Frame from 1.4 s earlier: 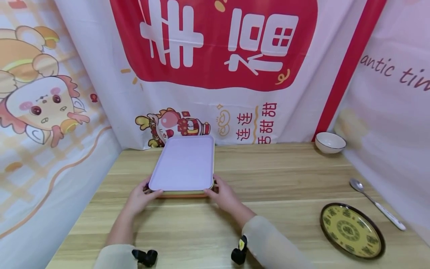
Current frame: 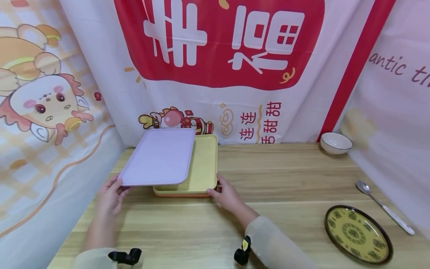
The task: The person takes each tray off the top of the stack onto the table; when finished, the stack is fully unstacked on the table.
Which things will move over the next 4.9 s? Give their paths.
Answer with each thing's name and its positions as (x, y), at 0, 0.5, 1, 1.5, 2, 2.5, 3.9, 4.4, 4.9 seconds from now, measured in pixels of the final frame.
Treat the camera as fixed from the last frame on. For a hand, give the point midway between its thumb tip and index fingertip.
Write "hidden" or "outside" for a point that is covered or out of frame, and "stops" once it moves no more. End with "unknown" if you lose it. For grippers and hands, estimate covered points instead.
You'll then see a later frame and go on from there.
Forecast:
lavender plastic tray: (161, 156) (137, 167) (125, 172) (125, 176) stops
yellow plastic tray: (200, 166) (200, 166) (200, 166) (200, 166) (200, 166) (200, 166) (200, 166) (187, 159) (192, 154)
left hand: (120, 176) (92, 187) (82, 191) (78, 196) (78, 203) (76, 202) (152, 186) stops
right hand: (209, 180) (210, 180) (209, 180) (209, 180) (209, 180) (209, 180) (209, 180) (209, 174) (218, 168)

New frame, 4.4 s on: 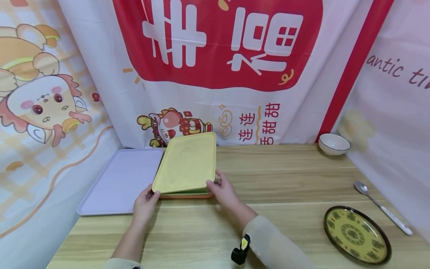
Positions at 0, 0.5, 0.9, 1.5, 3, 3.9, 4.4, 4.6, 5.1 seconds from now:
yellow plastic tray: (187, 161) (193, 156) (219, 149) (248, 161) (245, 167) stops
mint green plastic tray: (191, 191) (191, 191) (191, 191) (191, 191) (191, 191) (191, 191) (191, 191) (191, 191) (185, 164)
right hand: (208, 175) (217, 170) (246, 166) (277, 176) (270, 184) (254, 174) (219, 176) (212, 178) (210, 178)

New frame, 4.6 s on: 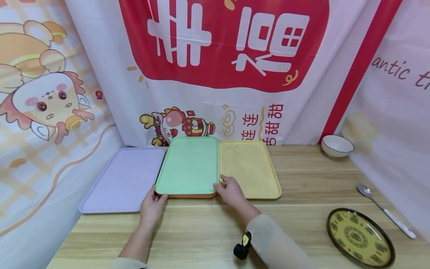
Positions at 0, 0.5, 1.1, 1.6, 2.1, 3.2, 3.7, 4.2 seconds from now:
mint green plastic tray: (189, 165) (189, 164) (189, 163) (201, 156) (238, 148) (315, 157) (311, 162) (308, 166)
right hand: (215, 178) (212, 178) (212, 174) (228, 167) (265, 160) (352, 169) unknown

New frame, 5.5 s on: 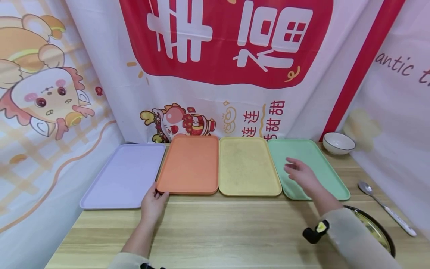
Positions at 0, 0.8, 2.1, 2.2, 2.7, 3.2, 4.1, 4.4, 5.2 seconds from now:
orange plastic tray: (189, 164) (189, 164) (190, 162) (190, 161) (190, 161) (204, 159) (245, 168) (249, 176) (246, 222)
right hand: (281, 162) (225, 173) (213, 175) (213, 174) (213, 173) (230, 169) (282, 164) (288, 165) (275, 183)

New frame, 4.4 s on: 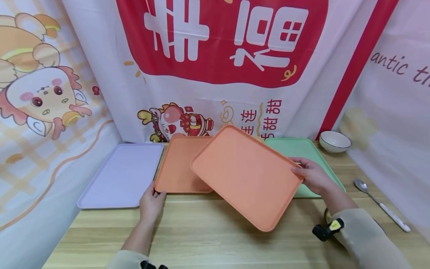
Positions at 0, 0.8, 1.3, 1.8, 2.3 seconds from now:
orange plastic tray: (247, 175) (243, 220) (241, 226) (242, 231) hidden
right hand: (284, 163) (272, 181) (269, 189) (266, 193) unknown

